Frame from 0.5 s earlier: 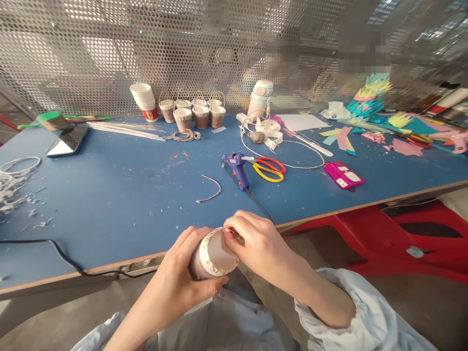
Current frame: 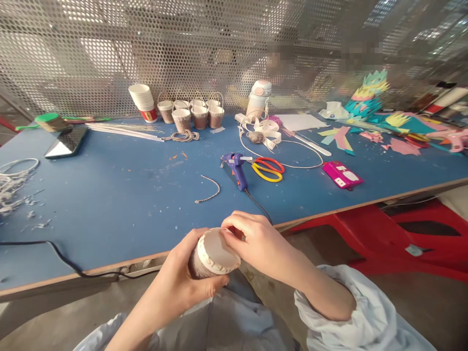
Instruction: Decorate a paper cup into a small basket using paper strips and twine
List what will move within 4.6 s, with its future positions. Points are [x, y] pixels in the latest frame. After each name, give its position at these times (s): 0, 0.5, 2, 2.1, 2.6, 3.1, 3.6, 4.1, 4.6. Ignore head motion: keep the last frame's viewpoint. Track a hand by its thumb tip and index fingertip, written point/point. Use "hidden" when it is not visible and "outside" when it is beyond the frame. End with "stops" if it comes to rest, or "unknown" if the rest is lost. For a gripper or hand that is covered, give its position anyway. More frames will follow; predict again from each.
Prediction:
twine-wrapped paper cup with white trim: [215, 253] [214, 251] [204, 252] [203, 249] [204, 253] [204, 245] [200, 231] [195, 225] [198, 220]
left hand: [225, 273]/[221, 238] [223, 268]/[219, 236] [215, 266]/[197, 228] [214, 263]/[195, 228] [213, 266]/[195, 232] [208, 252]/[199, 221] [200, 243]/[198, 214] [198, 240]/[192, 206] [207, 238]/[197, 201]
right hand: [228, 229]/[227, 239] [224, 233]/[223, 236] [230, 240]/[224, 237] [227, 246]/[220, 240] [226, 240]/[221, 239] [223, 229]/[218, 232] [215, 210]/[214, 222] [206, 209]/[209, 214] [205, 197]/[213, 209]

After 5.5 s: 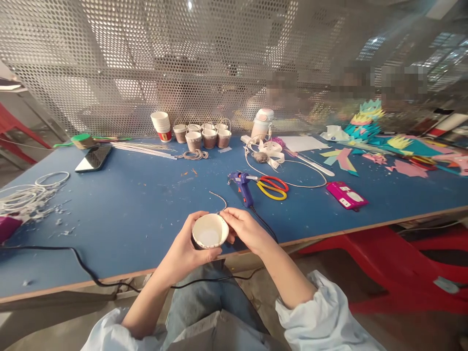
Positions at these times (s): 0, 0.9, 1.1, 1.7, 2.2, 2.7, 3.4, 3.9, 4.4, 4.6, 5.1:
twine-wrapped paper cup with white trim: [210, 232] [211, 236] [210, 237] stops
left hand: [220, 246]/[208, 216] [211, 238]/[204, 219] [210, 217]/[209, 209] [210, 227]/[209, 227] [203, 225]/[208, 225] [205, 220]/[208, 225] [203, 216]/[208, 222] [205, 212]/[210, 217] [204, 212]/[207, 214] [202, 214]/[206, 215] [207, 217]/[207, 219]
right hand: [218, 211]/[220, 225] [222, 220]/[228, 229] [222, 217]/[226, 228] [220, 233]/[214, 225] [217, 228]/[217, 230] [213, 218]/[215, 225] [209, 214]/[213, 220] [211, 213]/[215, 217] [212, 214]/[210, 217] stops

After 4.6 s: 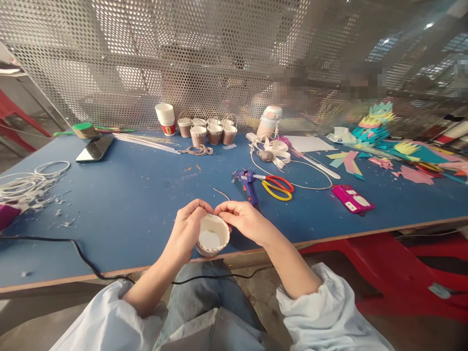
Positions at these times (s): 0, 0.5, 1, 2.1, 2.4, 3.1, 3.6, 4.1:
twine-wrapped paper cup with white trim: [212, 236] [212, 237] [209, 237] [217, 228] [218, 227] [221, 228] [216, 231] [218, 231]
left hand: [207, 211]/[211, 213] [212, 216]/[212, 217] [210, 224]/[213, 213] [201, 246]/[206, 233] [200, 236]/[200, 222] [200, 234]/[208, 233] [196, 235]/[201, 237] [197, 227]/[200, 231]
right hand: [218, 215]/[214, 218] [217, 212]/[215, 219] [219, 240]/[223, 224] [229, 218]/[221, 216] [214, 237]/[211, 241] [219, 242]/[214, 246] [213, 241]/[210, 249] [235, 218]/[230, 217]

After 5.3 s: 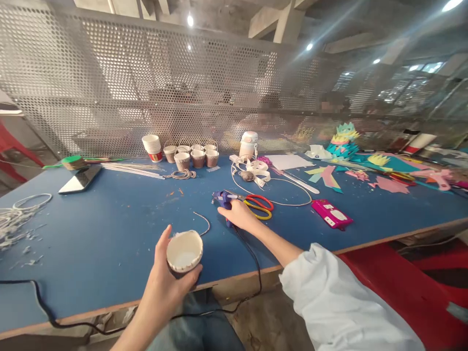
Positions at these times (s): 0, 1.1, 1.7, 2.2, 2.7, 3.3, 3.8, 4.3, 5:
twine-wrapped paper cup with white trim: [184, 253] [201, 208] [202, 216] [201, 215] [197, 213] [200, 215] [202, 216] [197, 220] [195, 221]
purple hot glue gun: [225, 201] [217, 188] stops
left hand: [198, 259]/[169, 226] [206, 221]/[195, 193] [197, 230]/[201, 202] [199, 228]/[199, 200] [199, 223]/[192, 200] [204, 219]/[199, 201] [200, 215]/[197, 202] [195, 213]/[197, 202] [194, 206]/[196, 207]
right hand: [220, 207]/[223, 208] [216, 192]/[213, 195] [213, 201]/[214, 203] [214, 204]/[215, 202] [210, 200]/[212, 198] [213, 205]/[211, 210] [214, 209]/[205, 211] [217, 215]/[205, 218] [207, 218]/[202, 222]

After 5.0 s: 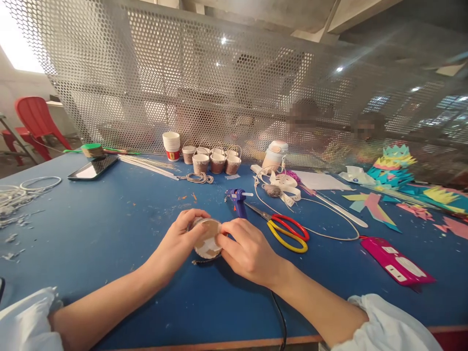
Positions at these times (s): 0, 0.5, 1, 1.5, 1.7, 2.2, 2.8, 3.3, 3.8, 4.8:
twine-wrapped paper cup with white trim: [208, 240] [208, 237] [206, 236] [205, 228] [201, 224] [197, 214] [210, 214] [209, 231] [206, 229] [201, 225]
purple hot glue gun: [238, 201] [238, 201] [238, 201] [238, 201] [238, 200] [250, 185] [241, 190] [231, 193] [237, 190] [250, 184]
left hand: [210, 220]/[211, 220] [214, 221]/[210, 215] [219, 223]/[214, 218] [216, 217]/[206, 215] [211, 216]/[203, 211] [199, 206]/[200, 200] [206, 209]/[204, 206] [209, 216]/[208, 205] [206, 208]/[209, 212] [204, 207]/[202, 204]
right hand: [224, 239]/[217, 242] [224, 249]/[212, 245] [221, 246]/[217, 250] [250, 212]/[247, 207] [233, 208]/[236, 206] [234, 193]/[232, 193] [224, 198]/[229, 196] [222, 201]/[226, 198] [225, 198]/[222, 199] [232, 187]/[231, 193]

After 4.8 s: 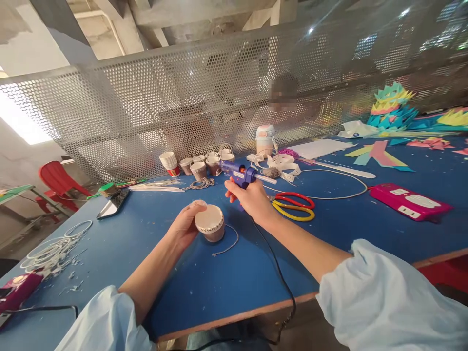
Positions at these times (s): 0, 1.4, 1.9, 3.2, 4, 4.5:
purple hot glue gun: [240, 175] [226, 210] [227, 209] [230, 208] [233, 205] [233, 205]
left hand: [209, 207]/[207, 205] [200, 209]/[203, 210] [203, 210]/[204, 210] [204, 210]/[206, 210] [213, 223]/[214, 213] [213, 227]/[212, 213]
right hand: [224, 182]/[226, 188] [219, 222]/[226, 234] [220, 220]/[228, 233] [220, 220]/[227, 228] [222, 216]/[229, 226] [223, 217]/[233, 231]

